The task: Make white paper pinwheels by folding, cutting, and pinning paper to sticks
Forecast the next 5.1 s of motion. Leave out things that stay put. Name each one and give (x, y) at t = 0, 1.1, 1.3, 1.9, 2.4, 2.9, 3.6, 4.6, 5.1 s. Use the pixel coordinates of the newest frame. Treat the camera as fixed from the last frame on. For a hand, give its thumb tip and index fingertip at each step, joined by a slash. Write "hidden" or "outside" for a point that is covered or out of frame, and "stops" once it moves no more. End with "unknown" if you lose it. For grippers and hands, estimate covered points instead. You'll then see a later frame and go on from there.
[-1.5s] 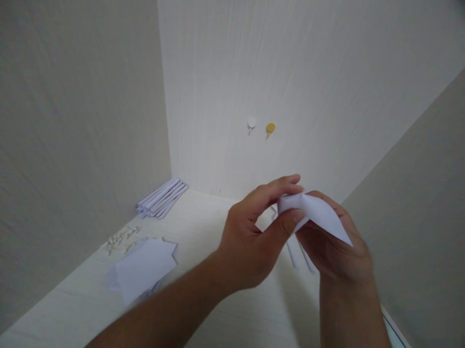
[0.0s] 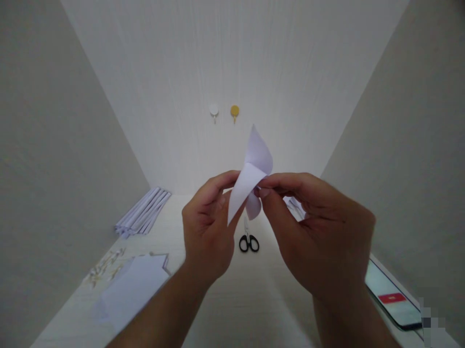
white paper pinwheel head: (252, 176) (266, 179) (269, 188) (258, 190) (252, 188) (252, 186) (251, 193) (248, 197) (242, 197)
left hand: (245, 190)/(244, 175) (246, 192)/(251, 178) (250, 192)/(254, 181) (241, 203)/(241, 189) (236, 194)/(234, 188) (236, 187)/(233, 187) (232, 196)/(237, 192) (232, 199)/(243, 198) (232, 195)/(240, 200)
right hand: (265, 190)/(255, 187) (271, 192)/(268, 194) (268, 191)/(272, 194) (265, 193)/(260, 198) (251, 193)/(245, 196) (242, 194)/(245, 195) (247, 197)/(262, 191) (251, 199)/(267, 194) (249, 195)/(248, 198)

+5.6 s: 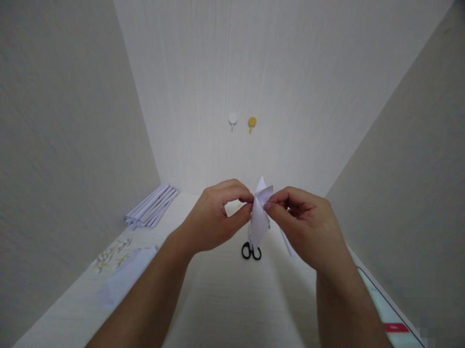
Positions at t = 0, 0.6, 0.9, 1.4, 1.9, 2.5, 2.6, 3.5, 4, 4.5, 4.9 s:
white paper pinwheel head: (260, 207) (238, 221) (239, 243) (240, 246) (243, 252) (242, 256) (241, 256) (243, 257) (242, 261) stops
left hand: (252, 206)/(258, 210) (239, 228)/(236, 232) (237, 248)/(236, 251) (239, 252)/(242, 250) (246, 262)/(244, 260) (245, 270)/(242, 267) (244, 269)/(241, 268) (243, 262)/(243, 262) (241, 272)/(240, 273) (239, 274)/(235, 274) (236, 271)/(235, 269)
right hand: (266, 206)/(264, 209) (262, 213)/(266, 222) (247, 242)/(248, 250) (244, 251)/(247, 251) (252, 248)/(250, 250) (245, 254)/(250, 258) (245, 254)/(249, 258) (250, 250)/(256, 257) (247, 256)/(245, 257) (245, 261)/(242, 258) (246, 272)/(244, 263)

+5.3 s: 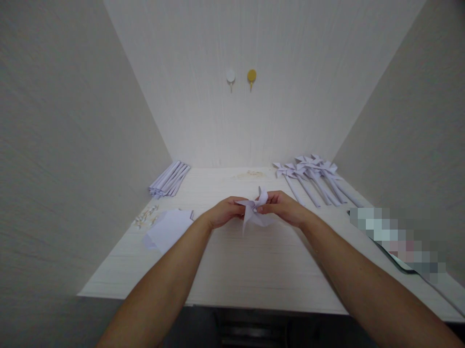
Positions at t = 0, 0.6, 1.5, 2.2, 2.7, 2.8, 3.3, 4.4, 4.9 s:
left hand: (251, 213)/(255, 212) (255, 210)/(252, 208) (250, 211)/(250, 212) (254, 207)/(254, 209) (254, 205)/(253, 206) (253, 205)/(252, 206) (254, 206)/(254, 207) (246, 202)/(249, 205) (248, 205)/(248, 206)
right hand: (256, 212)/(254, 209) (254, 204)/(257, 205) (257, 201)/(259, 204) (256, 197)/(263, 207) (255, 197)/(262, 205) (255, 196)/(260, 204) (256, 202)/(254, 204) (253, 202)/(253, 203) (250, 202)/(253, 205)

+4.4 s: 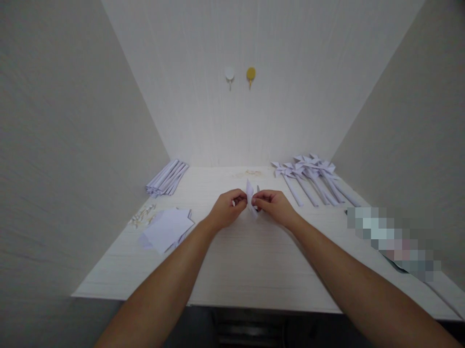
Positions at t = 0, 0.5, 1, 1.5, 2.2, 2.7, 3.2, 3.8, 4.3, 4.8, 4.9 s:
rolled white paper stick: hidden hidden hidden hidden hidden hidden hidden (169, 170) (215, 192) (235, 211) (235, 212)
left hand: (244, 202)/(247, 205) (246, 204)/(246, 206) (243, 201)/(245, 202) (242, 203)/(246, 199) (224, 192)/(227, 191) (179, 178)/(178, 176) (180, 174)/(178, 173) (181, 165)/(180, 163) (219, 171)/(219, 177) (242, 190)/(243, 200) (244, 190)/(244, 201)
right hand: (251, 201)/(251, 203) (249, 202)/(251, 204) (247, 200)/(247, 205) (249, 200)/(248, 202) (251, 202)/(251, 203) (251, 202)/(251, 204) (250, 201)/(250, 203) (251, 201)/(251, 203) (254, 197)/(254, 202) (259, 189)/(261, 197) (260, 187)/(263, 194)

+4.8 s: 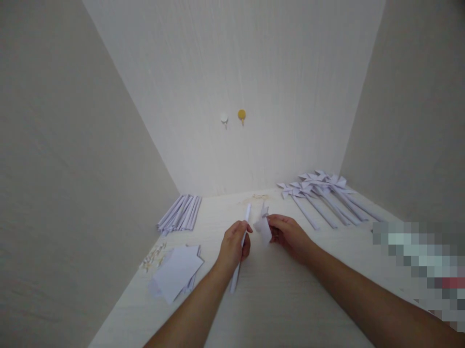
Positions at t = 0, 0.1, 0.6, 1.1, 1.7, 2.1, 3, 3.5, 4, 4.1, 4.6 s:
white paper pinwheel head: (262, 226) (263, 224) (264, 222) (264, 221) (260, 218) (262, 217) (263, 217) (256, 212) (239, 201) (239, 201) (240, 196)
rolled white paper stick: (241, 246) (241, 247) (243, 250) (243, 250) (245, 234) (247, 230) (244, 245) (242, 254) (242, 248) (243, 249) (248, 234)
left hand: (246, 222)/(249, 232) (248, 222)/(251, 234) (252, 225)/(251, 238) (255, 227)/(250, 239) (252, 226)/(252, 214) (252, 227)/(252, 216) unknown
right hand: (263, 220)/(267, 227) (264, 217)/(268, 224) (264, 217)/(267, 223) (265, 216)/(267, 222) (265, 217)/(268, 224) (264, 217)/(267, 224) (264, 221)/(270, 226) (261, 216)/(266, 225) (240, 266)/(254, 273) (239, 270)/(254, 274) (247, 250)/(258, 259)

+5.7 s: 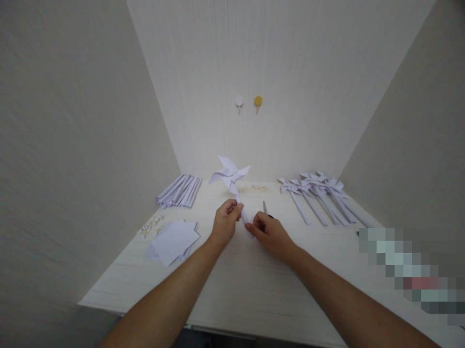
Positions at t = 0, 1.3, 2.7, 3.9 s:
white paper pinwheel head: (230, 176) (258, 163) (292, 185) (290, 186)
rolled white paper stick: (241, 210) (262, 197) (300, 205) (299, 202)
left hand: (245, 203)/(241, 211) (249, 208)/(249, 210) (251, 214)/(249, 215) (250, 215)/(249, 214)
right hand: (247, 226)/(255, 231) (263, 214)/(267, 223) (301, 207)/(308, 213) (306, 209)/(309, 209)

